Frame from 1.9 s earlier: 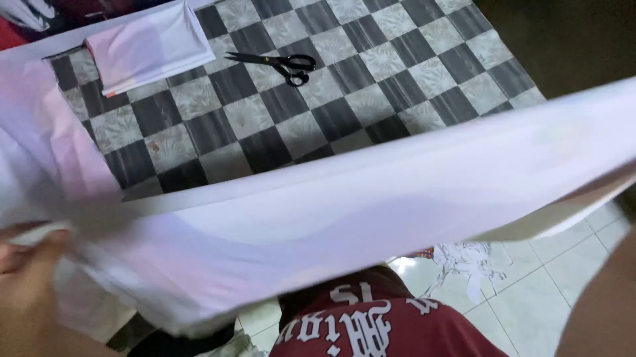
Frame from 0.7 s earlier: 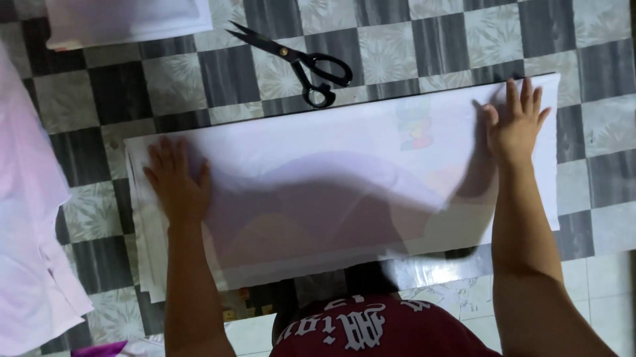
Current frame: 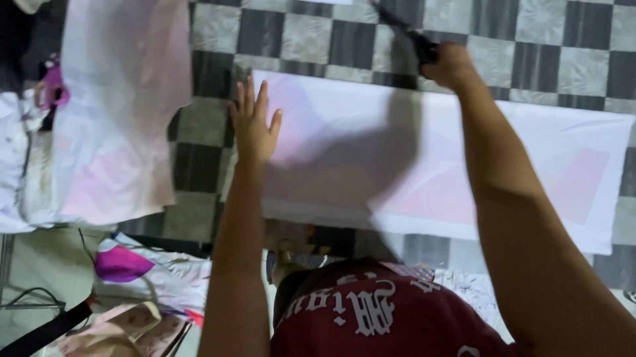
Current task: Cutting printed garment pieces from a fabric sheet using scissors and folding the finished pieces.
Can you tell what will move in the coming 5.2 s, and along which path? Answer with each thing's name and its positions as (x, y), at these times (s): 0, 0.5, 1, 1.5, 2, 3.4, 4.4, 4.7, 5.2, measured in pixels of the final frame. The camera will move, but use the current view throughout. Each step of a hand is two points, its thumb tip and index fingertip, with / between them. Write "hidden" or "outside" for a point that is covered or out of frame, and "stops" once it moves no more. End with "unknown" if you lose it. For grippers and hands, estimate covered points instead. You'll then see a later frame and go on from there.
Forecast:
folded pastel printed fabric panel: (427, 161) (427, 161) (411, 169) (414, 172) (420, 172) (418, 170) stops
black tailor scissors: (417, 42) (293, 270) (245, 280) (234, 270) (235, 288) (221, 255) (221, 222) (221, 220) (217, 204)
left hand: (278, 113)/(264, 86) (232, 209)/(231, 200) (225, 205)/(222, 204) (221, 193)/(219, 193) (222, 208)/(218, 203) stops
right hand: (425, 71)/(435, 66) (309, 294)/(305, 290) (253, 315)/(262, 312) (250, 298)/(249, 294) (247, 315)/(251, 312) (217, 272)/(226, 277) (222, 238)/(227, 248) (221, 238)/(227, 248) (219, 215)/(224, 226)

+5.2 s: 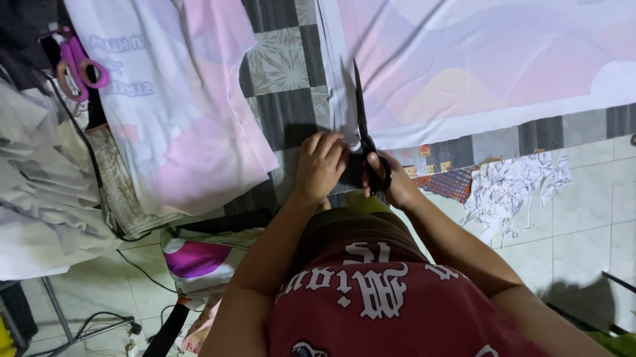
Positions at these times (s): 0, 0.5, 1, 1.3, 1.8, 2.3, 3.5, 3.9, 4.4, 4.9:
folded pastel printed fabric panel: (512, 50) (508, 45) (510, 51) (511, 52) (512, 49) (513, 48) (498, 49) (498, 49) (498, 49) (487, 46)
black tailor scissors: (365, 139) (359, 128) (357, 100) (355, 99) (351, 71) (349, 50) (617, 202) outside outside outside
white fabric edge strip: hidden hidden (335, 73) (333, 73) (333, 70) (333, 69) (538, 210) hidden hidden hidden
left hand: (347, 150)/(343, 148) (346, 150)/(342, 149) (347, 151)/(340, 152) (347, 151)/(340, 152) (346, 150)/(340, 149) (344, 149)/(339, 147) (495, 156)/(514, 145) (604, 119)/(616, 110) outside outside
right hand: (367, 151)/(363, 165) (359, 146)/(362, 159) (359, 114)/(356, 134) (354, 116)/(358, 134) (350, 84)/(350, 107) (349, 59)/(350, 85) (596, 218)/(613, 205) outside outside outside

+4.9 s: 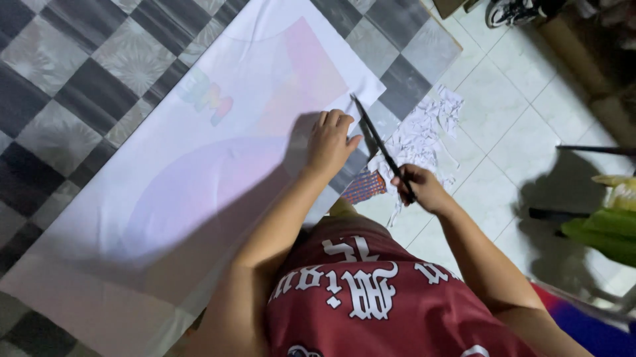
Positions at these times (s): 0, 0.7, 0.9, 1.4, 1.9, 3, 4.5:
folded pastel printed fabric panel: (194, 183) (204, 175) stops
black tailor scissors: (390, 162) (381, 134) (383, 134) (374, 120) (368, 115) (351, 82) (346, 72)
left hand: (357, 139)/(350, 122) (358, 112)/(356, 113) (358, 112)/(356, 113) (356, 111)/(354, 114) (355, 113)/(354, 114) (353, 114)/(350, 115) (351, 108)/(350, 111)
right hand: (391, 182)/(397, 185) (389, 154)/(392, 158) (387, 155)/(391, 160) (380, 138)/(382, 145) (373, 137)/(380, 142) (357, 99)/(362, 109) (350, 88)/(359, 99)

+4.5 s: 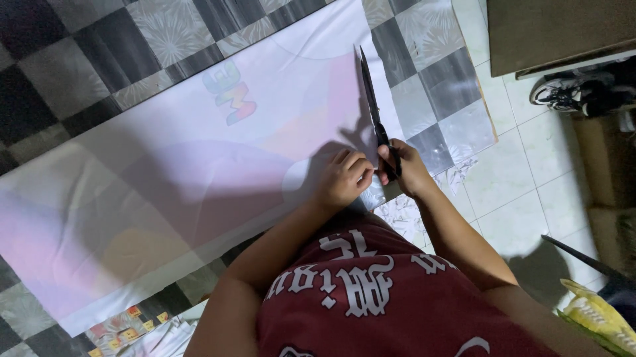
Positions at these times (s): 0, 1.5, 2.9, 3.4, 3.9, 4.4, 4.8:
folded pastel printed fabric panel: (199, 167) (192, 172) (164, 228) (179, 211) (179, 183) (185, 136) (138, 98)
black tailor scissors: (379, 128) (367, 65) (363, 214) (293, 121) (289, 86) outside outside
left hand: (370, 166)/(368, 169) (371, 168)/(366, 176) (102, 297)/(60, 306) (85, 304)/(39, 317) (27, 221)/outside (39, 174)/(1, 154) (39, 149)/outside
right hand: (377, 146)/(380, 157) (361, 80)/(370, 95) (379, 248)/(387, 235) (302, 155)/(309, 141) (288, 124)/(302, 103) (287, 37)/outside outside

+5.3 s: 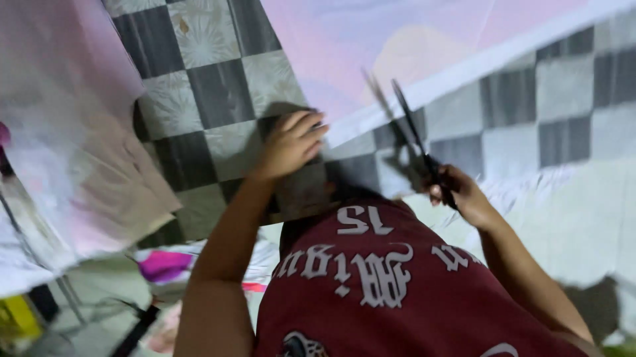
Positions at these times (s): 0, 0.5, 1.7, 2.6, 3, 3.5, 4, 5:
folded pastel printed fabric panel: (437, 25) (372, 77) hidden (311, 97) stops
black tailor scissors: (427, 161) (365, 218) (348, 121) (316, 252) (286, 242) (272, 225) (275, 209) (275, 205)
left hand: (320, 144)/(329, 130) (312, 126)/(315, 123) unknown
right hand: (430, 188)/(431, 179) (351, 240)/(359, 236) (341, 164)/(357, 145) (301, 274)/(307, 271) (285, 274)/(265, 279) (248, 240)/(241, 235) (247, 217)/(243, 220) (255, 208)/(236, 218)

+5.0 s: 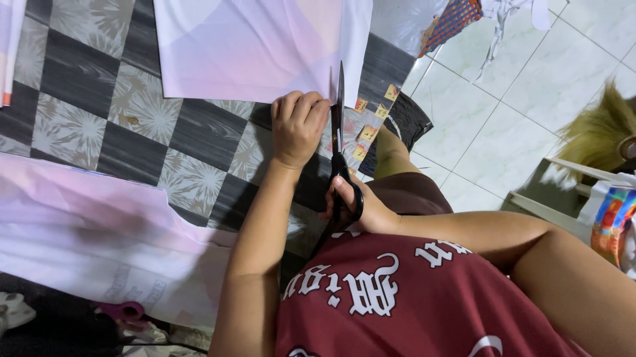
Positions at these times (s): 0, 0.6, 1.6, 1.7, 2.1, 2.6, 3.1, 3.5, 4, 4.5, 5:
folded pastel printed fabric panel: (260, 42) (261, 42) (260, 34) (260, 33) (258, 29) (259, 23) (258, 19) (257, 3) outside outside outside
black tailor scissors: (338, 157) (338, 158) (341, 131) (341, 131) (345, 116) (344, 100) (347, 85) (345, 70) (350, 39) (353, 38) (352, 8)
right hand: (326, 175)/(322, 199) (329, 176)/(328, 205) (331, 145)/(327, 175) (332, 143)/(329, 172) (338, 134)/(336, 158) (337, 116)/(335, 141) (341, 103)/(337, 129) (339, 89)/(337, 115) (341, 56)/(338, 91) (343, 58)/(345, 88) (344, 27)/(343, 63)

